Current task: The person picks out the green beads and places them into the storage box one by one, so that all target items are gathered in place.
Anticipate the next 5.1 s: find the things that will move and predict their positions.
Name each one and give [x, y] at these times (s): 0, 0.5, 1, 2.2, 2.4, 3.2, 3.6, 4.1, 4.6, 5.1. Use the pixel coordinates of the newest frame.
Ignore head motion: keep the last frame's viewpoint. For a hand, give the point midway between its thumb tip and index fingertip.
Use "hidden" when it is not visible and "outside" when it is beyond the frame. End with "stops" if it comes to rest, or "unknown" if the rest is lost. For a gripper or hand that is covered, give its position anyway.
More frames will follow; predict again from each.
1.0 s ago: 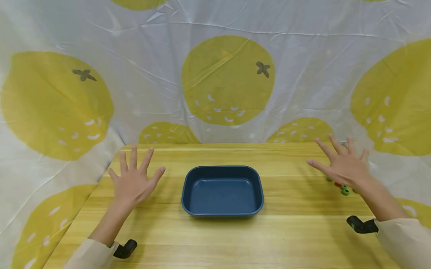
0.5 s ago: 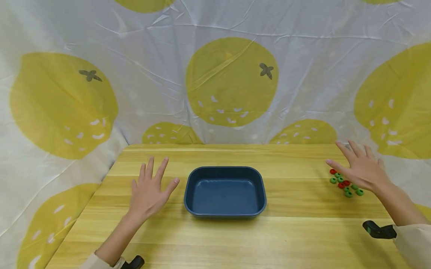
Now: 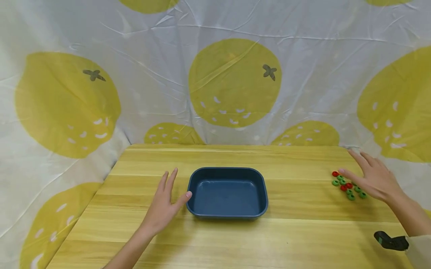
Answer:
green bead: [363, 195] [363, 195] hidden [362, 195] [363, 195] [352, 181] [337, 174] [317, 168] [299, 166] [284, 165]
left hand: [179, 181] [184, 196] [189, 203] stops
right hand: [343, 160] [346, 169] [351, 180] [358, 196] [358, 196] [346, 182] [333, 174] [313, 169] [295, 167] [279, 167]

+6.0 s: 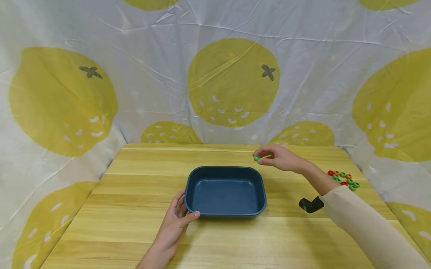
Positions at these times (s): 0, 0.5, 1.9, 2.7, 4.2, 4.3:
green bead: [257, 158] [236, 158] [210, 188] stops
right hand: [252, 160] [232, 161] [209, 168] [232, 164] [271, 167] [273, 167]

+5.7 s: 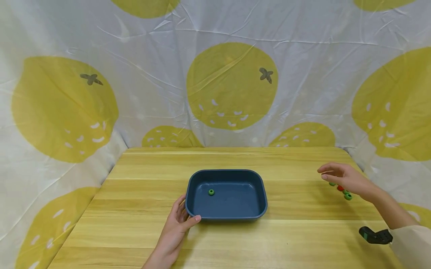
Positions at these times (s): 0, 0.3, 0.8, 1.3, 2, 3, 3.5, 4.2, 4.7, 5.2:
green bead: [348, 197] [348, 197] [348, 197] [348, 197] [348, 196] [345, 190] [326, 182] [305, 177] [295, 174] [279, 171]
right hand: [318, 174] [326, 176] [339, 180] [347, 190] [346, 198] [342, 192] [322, 185] [301, 179] [291, 177] [275, 174]

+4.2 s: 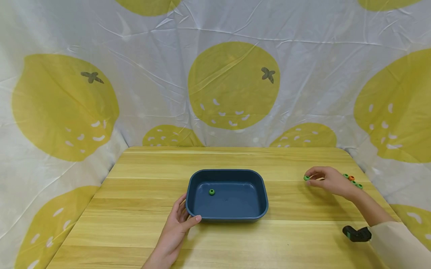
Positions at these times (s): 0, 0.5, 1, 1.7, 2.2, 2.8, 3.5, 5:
green bead: [306, 178] [296, 175] [280, 171] [263, 168] [252, 166] [234, 166] [212, 168] [206, 185]
right hand: [302, 180] [292, 178] [276, 174] [259, 170] [247, 169] [229, 169] [208, 172] [226, 168]

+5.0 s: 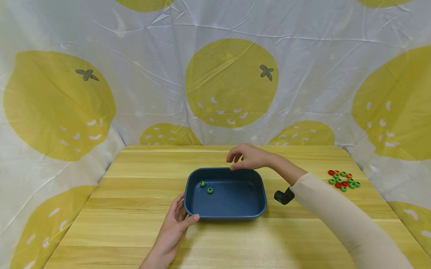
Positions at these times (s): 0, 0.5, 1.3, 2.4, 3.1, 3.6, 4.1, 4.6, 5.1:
right hand: [224, 167] [235, 165] [257, 160] [296, 157] [318, 161] [332, 175] [341, 185] [341, 191] [340, 193]

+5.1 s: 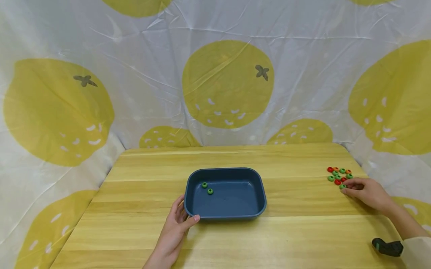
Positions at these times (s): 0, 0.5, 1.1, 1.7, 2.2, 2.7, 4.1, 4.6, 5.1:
green bead: [343, 187] [339, 180] [325, 172] [299, 166] [279, 160] [256, 161] [229, 183] stops
right hand: [339, 189] [335, 181] [321, 174] [295, 168] [274, 164] [252, 165] [220, 174] [236, 170] [251, 168]

